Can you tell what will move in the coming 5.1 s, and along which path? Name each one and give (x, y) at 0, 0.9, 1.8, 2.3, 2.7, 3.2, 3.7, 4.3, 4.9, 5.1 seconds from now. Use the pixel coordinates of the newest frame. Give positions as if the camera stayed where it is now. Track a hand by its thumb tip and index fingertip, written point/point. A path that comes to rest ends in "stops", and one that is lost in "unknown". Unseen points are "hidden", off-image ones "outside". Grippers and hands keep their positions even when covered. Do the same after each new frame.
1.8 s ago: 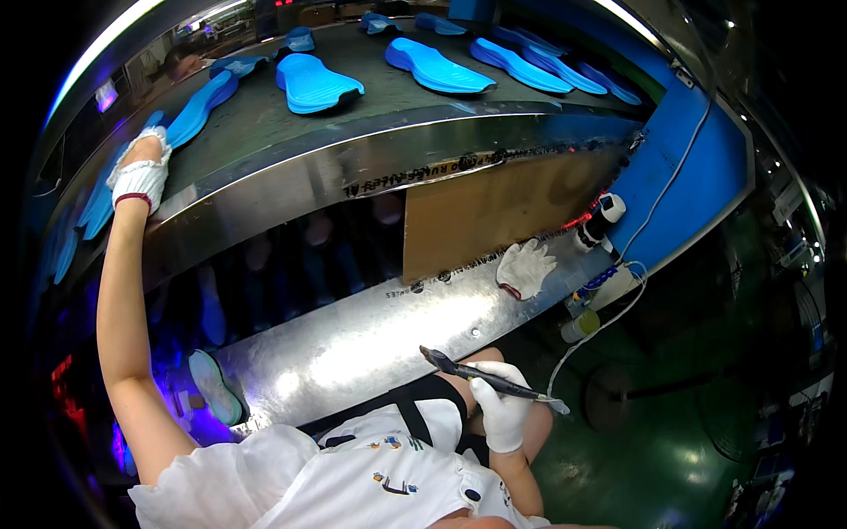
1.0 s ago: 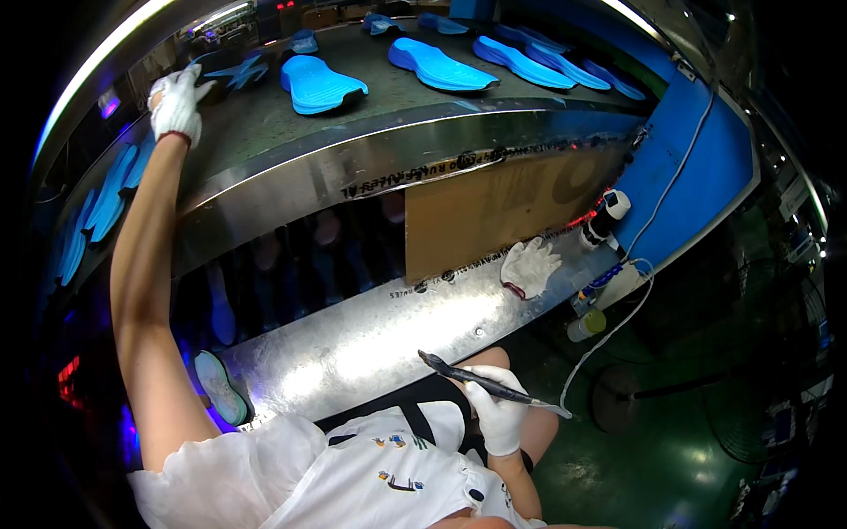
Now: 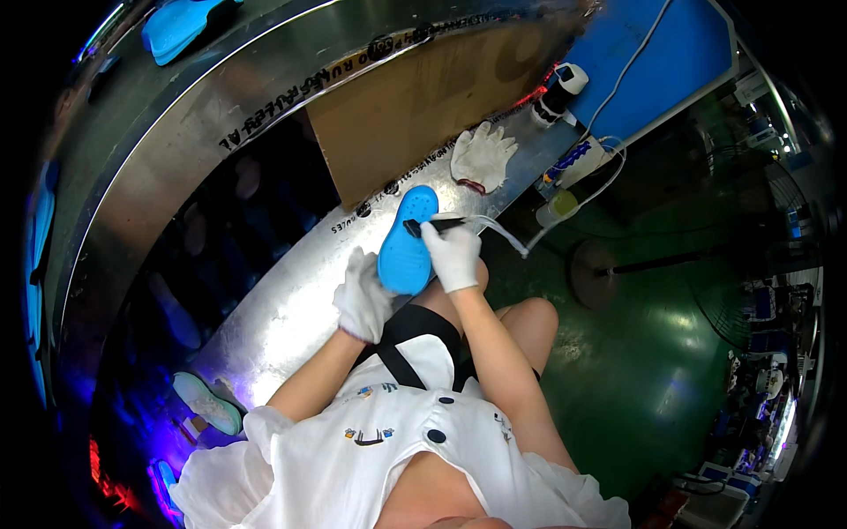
black glue brush with tube: (439, 225) (399, 326) (407, 344) (440, 315) (430, 351) (439, 354) (447, 348) (476, 321) (496, 333) (475, 319)
blue shoe sole: (408, 241) (420, 229) (417, 233) (421, 235) (442, 269) (434, 274) (418, 262) (403, 230) (179, 135) hidden
left hand: (366, 257)/(395, 254) (362, 237)/(439, 243) (356, 240)/(436, 240) (361, 218)/(437, 225) (390, 217)/(434, 239) (414, 247)/(427, 245) (382, 216)/(400, 215) (337, 185)/(421, 215) (110, 209)/(246, 104) (305, 217)/(323, 193)
right hand: (426, 227)/(432, 228) (407, 328)/(397, 312) (407, 336)/(403, 324) (424, 329)/(423, 314) (420, 353)/(411, 336) (439, 349)/(425, 334) (453, 352)/(436, 336) (451, 329)/(454, 310) (470, 346)/(485, 321) (456, 326)/(463, 306)

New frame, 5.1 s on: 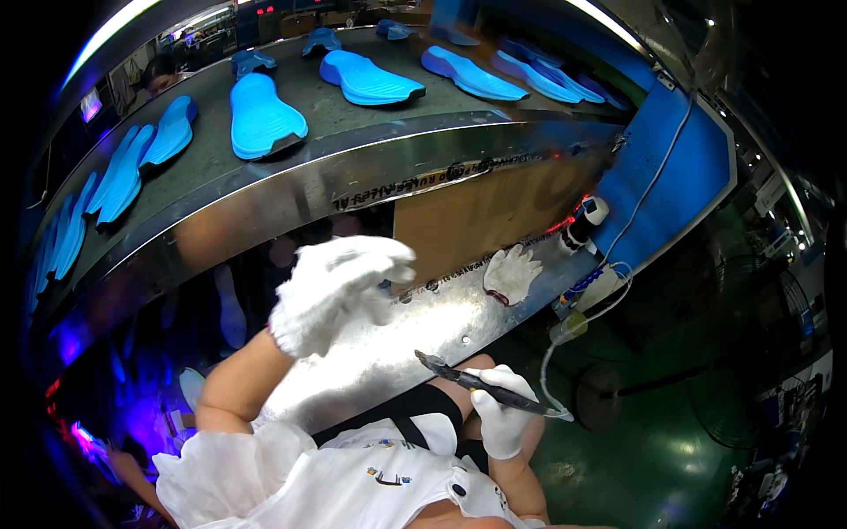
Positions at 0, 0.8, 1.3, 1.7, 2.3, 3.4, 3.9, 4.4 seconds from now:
black glue brush with tube: (483, 386) (486, 366) (492, 352) (486, 345) (465, 389) (425, 405) (437, 397) (433, 406)
blue shoe sole: (262, 116) (372, 271) (412, 320) (444, 336) (450, 328) (456, 327) (463, 334) (459, 351)
left hand: (387, 270)/(396, 262) (348, 309)/(350, 289) (382, 308)/(411, 311) (404, 323)/(452, 340) (410, 319)/(466, 339) (425, 302)/(477, 326) (434, 302)/(477, 326) (422, 309)/(444, 333)
right hand: (466, 391)/(476, 374) (462, 355)/(467, 342) (475, 345)/(479, 343) (469, 341)/(476, 336) (447, 371)/(451, 358) (429, 410)/(421, 392) (430, 398)/(424, 383) (437, 409)/(422, 394)

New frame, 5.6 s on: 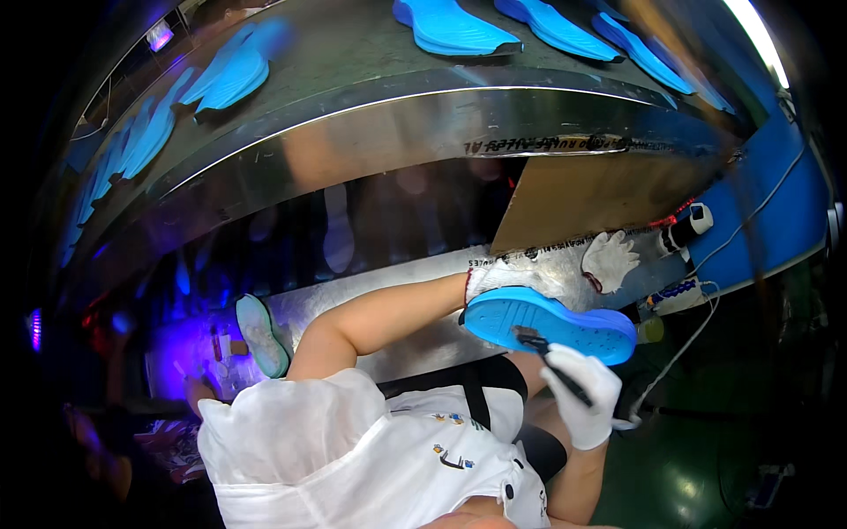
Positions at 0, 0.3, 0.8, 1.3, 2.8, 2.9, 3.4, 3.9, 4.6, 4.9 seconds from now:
black glue brush with tube: (556, 366) (560, 373) (572, 380) (587, 361) (594, 370) (581, 355) (527, 360) (536, 358) (531, 373) (506, 378)
blue shoe sole: (549, 325) (549, 318) (540, 309) (560, 306) (282, 38) stops
blue shoe sole: (454, 28) (454, 28) hidden hidden (509, 294) (511, 315) (512, 303) (538, 307) (538, 292) (544, 296)
left hand: (546, 304)/(552, 313) (546, 302)/(553, 307) (528, 265)/(533, 278) (524, 259)/(566, 291) (491, 366)/(497, 357) (489, 357)/(489, 346) (484, 291)/(523, 308) (491, 294)/(545, 318) (491, 273)/(557, 307) (505, 264)/(562, 303)
right hand: (541, 381)/(544, 366) (550, 379)/(551, 359) (560, 392)/(560, 373) (563, 356)/(568, 346) (591, 368)/(598, 360) (578, 354)/(582, 348) (512, 346)/(518, 336) (528, 342)/(536, 334) (516, 360)/(524, 350) (507, 363)/(520, 354)

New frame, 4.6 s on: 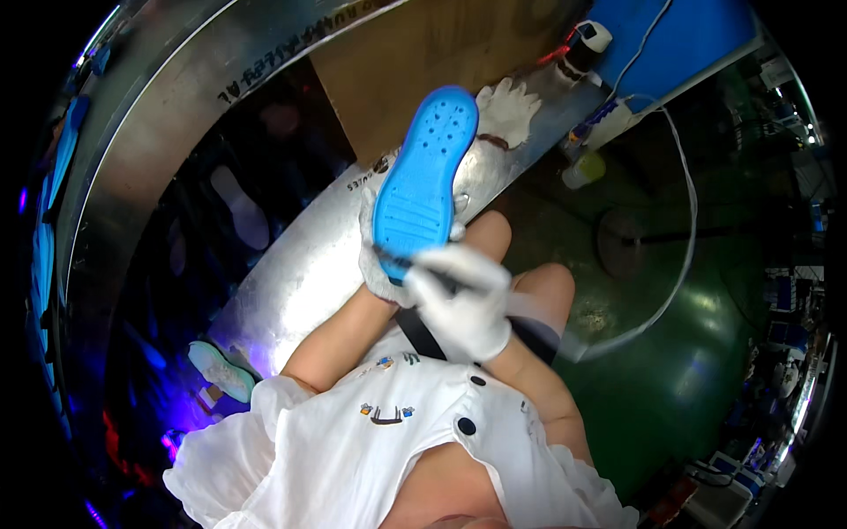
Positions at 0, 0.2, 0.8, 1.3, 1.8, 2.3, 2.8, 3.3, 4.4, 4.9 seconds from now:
black glue brush with tube: (443, 280) (419, 298) (433, 306) (454, 314) (468, 295) (445, 284) (483, 272) (467, 277) (460, 194) (446, 264)
blue shoe sole: (423, 183) (431, 183) (457, 227) (454, 224) (443, 207) (461, 202) (135, 52) (72, 123) stops
blue shoe sole: outside outside outside outside outside outside outside outside (426, 197) (434, 195)
left hand: (360, 191)/(450, 189) (365, 175)/(452, 182) (406, 190)/(440, 200) (426, 179)/(444, 174) (403, 154)/(425, 156) (432, 181)/(456, 167) (96, 149)/(217, 38) (58, 189)/(56, 187) (387, 205)/(435, 216) (389, 214)/(436, 218)
right hand: (420, 274)/(421, 259) (413, 280)/(420, 265) (430, 305)/(416, 293) (452, 302)/(433, 289) (477, 297)/(460, 279) (436, 297)/(425, 274) (468, 287)/(467, 263) (450, 285)/(451, 267) (442, 198)/(450, 194) (429, 249)/(433, 235)

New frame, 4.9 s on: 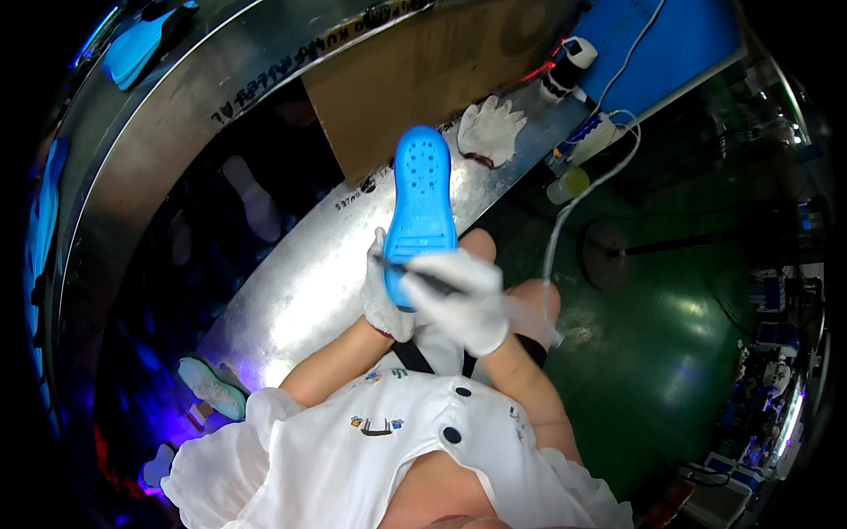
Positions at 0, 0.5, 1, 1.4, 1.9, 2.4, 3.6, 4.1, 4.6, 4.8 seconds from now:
black glue brush with tube: (434, 282) (419, 317) (441, 297) (424, 330) (454, 335) (471, 329) (487, 287) (500, 254) (444, 194) (419, 228)
blue shoe sole: (421, 212) (419, 201) (438, 210) (454, 250) (453, 245) (440, 226) (81, 147) (45, 206) stops
blue shoe sole: (140, 48) (140, 48) (140, 48) (140, 48) (140, 48) (140, 48) (140, 48) (150, 230) (396, 219) (399, 214)
left hand: (377, 232)/(423, 236) (369, 210)/(437, 213) (397, 205)/(434, 220) (406, 203)/(429, 215) (403, 206)/(420, 208) (369, 233)/(384, 193) (59, 212)/(50, 186) (269, 312)/(262, 316) (360, 243)/(381, 239) (361, 224)/(405, 222)
right hand: (417, 268)/(421, 254) (412, 298)/(417, 282) (428, 302)/(425, 291) (417, 329)/(410, 313) (455, 326)/(444, 310) (475, 319)/(458, 301) (471, 293)/(474, 272) (496, 257)/(503, 241) (428, 197)/(432, 206) (402, 228)/(407, 221)

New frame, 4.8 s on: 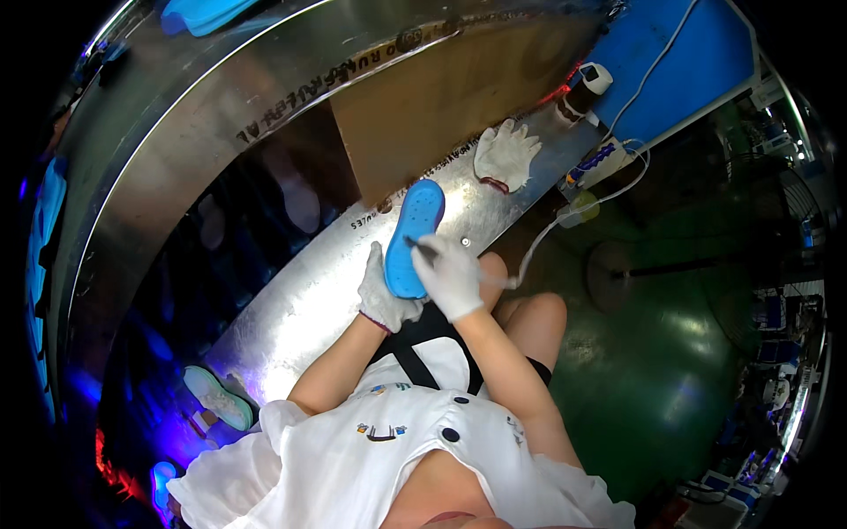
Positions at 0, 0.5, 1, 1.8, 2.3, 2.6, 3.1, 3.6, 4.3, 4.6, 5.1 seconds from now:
black glue brush with tube: (434, 254) (433, 312) (447, 308) (472, 317) (421, 339) (445, 330) (439, 356) (463, 361) (495, 330) (494, 361) (488, 327)
blue shoe sole: (414, 238) (437, 247) (436, 242) (422, 240) (428, 239) (429, 239) (449, 276) (444, 274) (415, 247) (382, 262) hidden
left hand: (375, 246)/(419, 246) (383, 257)/(435, 259) (395, 253)/(434, 248) (363, 235)/(444, 241) (365, 235)/(429, 239) (362, 223)/(446, 227) (393, 202)/(432, 225) (397, 194)/(425, 209) (363, 185)/(394, 187) (294, 207)/(375, 189) (119, 173)/(156, 130)
right hand: (418, 254)/(423, 246) (431, 297)/(436, 284) (434, 312)/(429, 297) (447, 315)/(451, 302) (418, 335)/(424, 318) (427, 329)/(436, 313) (439, 355)/(424, 341) (461, 353)/(442, 339) (486, 338)/(484, 323) (484, 357)/(483, 348) (467, 337)/(471, 318)

